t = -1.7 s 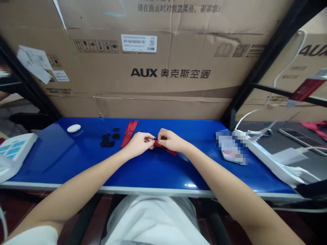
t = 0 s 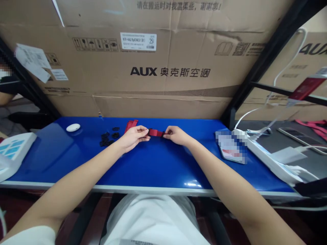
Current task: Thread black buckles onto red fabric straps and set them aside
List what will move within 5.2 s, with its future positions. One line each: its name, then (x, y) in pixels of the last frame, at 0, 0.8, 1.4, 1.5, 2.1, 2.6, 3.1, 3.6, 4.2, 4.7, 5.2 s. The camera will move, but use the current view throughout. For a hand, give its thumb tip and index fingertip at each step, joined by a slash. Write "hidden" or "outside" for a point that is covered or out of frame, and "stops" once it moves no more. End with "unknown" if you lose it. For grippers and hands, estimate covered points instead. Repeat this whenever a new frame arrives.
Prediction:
red strap with black buckles: (156, 133) (154, 134) (153, 136) (152, 136) (151, 135) (150, 134) (155, 134) (158, 135) (159, 143) (160, 133) (160, 134)
left hand: (150, 131)/(146, 131) (151, 127)/(147, 131) (154, 136)/(156, 131) (155, 137)/(156, 133) (156, 142)/(155, 132) (156, 137)/(151, 130) (153, 138)/(150, 131) (154, 135)/(149, 132) (157, 148)/(159, 146) (160, 145)/(163, 137) (156, 142)/(153, 132)
right hand: (164, 137)/(166, 136) (159, 135)/(157, 134) (156, 136)/(157, 141) (156, 137)/(157, 141) (157, 137)/(157, 136) (154, 141)/(152, 128) (158, 138)/(155, 130) (158, 140)/(154, 132) (164, 144)/(157, 139) (167, 139)/(167, 131) (165, 143)/(166, 131)

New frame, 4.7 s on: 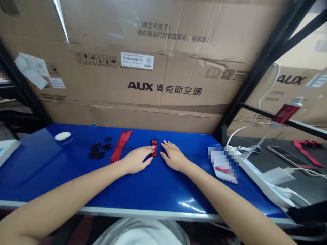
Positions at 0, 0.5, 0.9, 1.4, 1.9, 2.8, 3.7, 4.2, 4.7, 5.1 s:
red strap with black buckles: (154, 148) (154, 148) (154, 148) (154, 148) (155, 144) (182, 138) stops
red fabric strap: (122, 145) (122, 145) (122, 145) (122, 145) (122, 145) (129, 139) (157, 161) (167, 157) (152, 153) (158, 149)
black plastic loop buckle: hidden hidden hidden hidden hidden hidden hidden (131, 140) (153, 152) hidden
left hand: (152, 160)/(157, 152) (149, 157)/(146, 146) (149, 157)/(146, 145) (149, 157)/(146, 145) (114, 133)/(110, 137) (129, 146)/(129, 146) unknown
right hand: (161, 154)/(161, 144) (157, 158)/(160, 145) (157, 158)/(160, 145) (157, 158)/(160, 145) (152, 162)/(150, 152) (168, 149)/(166, 140) (163, 159)/(157, 154) (156, 156)/(156, 158) (155, 153)/(153, 150) (158, 150)/(160, 150)

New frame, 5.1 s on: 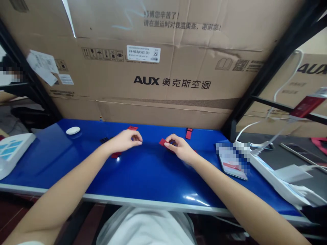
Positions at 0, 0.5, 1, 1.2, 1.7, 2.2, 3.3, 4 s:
red fabric strap: (165, 143) (166, 141) (165, 143) (165, 143) (162, 147) (162, 149) (156, 148) (158, 152)
black plastic slider buckle: hidden (105, 144) (106, 143) (107, 143) (143, 143) (156, 148) (159, 151) (158, 153)
left hand: (141, 144)/(140, 142) (109, 146)/(105, 143) (108, 146)/(107, 142) (109, 146)/(107, 141) (144, 142)/(144, 138) (158, 147)/(159, 144) (161, 155)/(160, 147) (157, 152)/(160, 150)
right hand: (164, 143)/(167, 144) (167, 141)/(169, 143) (166, 143)/(168, 145) (165, 143)/(168, 145) (162, 146)/(164, 148) (161, 148)/(163, 149) (159, 148)/(160, 149) (161, 152)/(164, 155)

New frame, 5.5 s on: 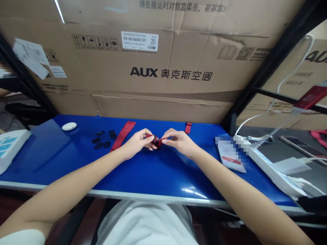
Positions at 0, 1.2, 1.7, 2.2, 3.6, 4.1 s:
black plastic slider buckle: (155, 140) (158, 141) (159, 139) (161, 140) (156, 130) (155, 130)
left hand: (156, 137)/(152, 138) (159, 146)/(160, 137) (161, 146)/(159, 137) (158, 142)/(155, 136) (156, 143)/(160, 143) (154, 145)/(151, 134)
right hand: (163, 142)/(162, 140) (161, 143)/(164, 140) (159, 146)/(158, 135) (158, 145)/(156, 137) (162, 143)/(163, 134) unknown

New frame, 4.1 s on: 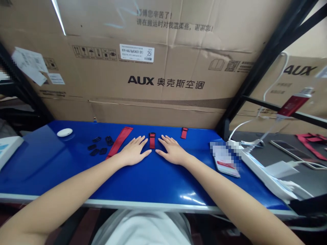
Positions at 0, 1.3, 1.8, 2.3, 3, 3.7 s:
red fabric strap: (152, 142) (152, 142) (152, 142) (152, 142) (152, 142) (177, 134)
black plastic slider buckle: (152, 135) (152, 135) (152, 135) (152, 135) (152, 135) (175, 130)
left hand: (151, 151)/(148, 140) (151, 151)/(148, 140) (151, 151)/(148, 140) (151, 151)/(148, 140) (150, 151)/(148, 140) (98, 138)/(93, 138)

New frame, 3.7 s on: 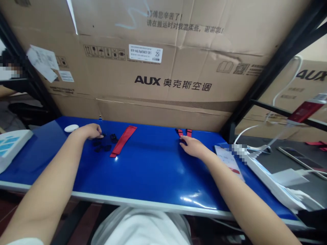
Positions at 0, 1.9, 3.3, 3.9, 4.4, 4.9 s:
red fabric strap: (124, 140) (149, 151) (150, 144) (160, 140) (159, 138) (160, 144)
black plastic loop buckle: (113, 137) (114, 139) (153, 143) hidden hidden hidden
black plastic slider buckle: hidden hidden hidden hidden (106, 145) (139, 130)
left hand: (103, 135)/(99, 134) (120, 140)/(112, 137) (154, 147)/(151, 141) (110, 151)/(110, 145) (105, 148)/(107, 143) (140, 133)/(139, 130)
right hand: (181, 143)/(179, 138) (151, 155)/(152, 149) (153, 144)/(152, 141) (161, 140)/(162, 142) (160, 137)/(162, 140) (156, 138)/(158, 140)

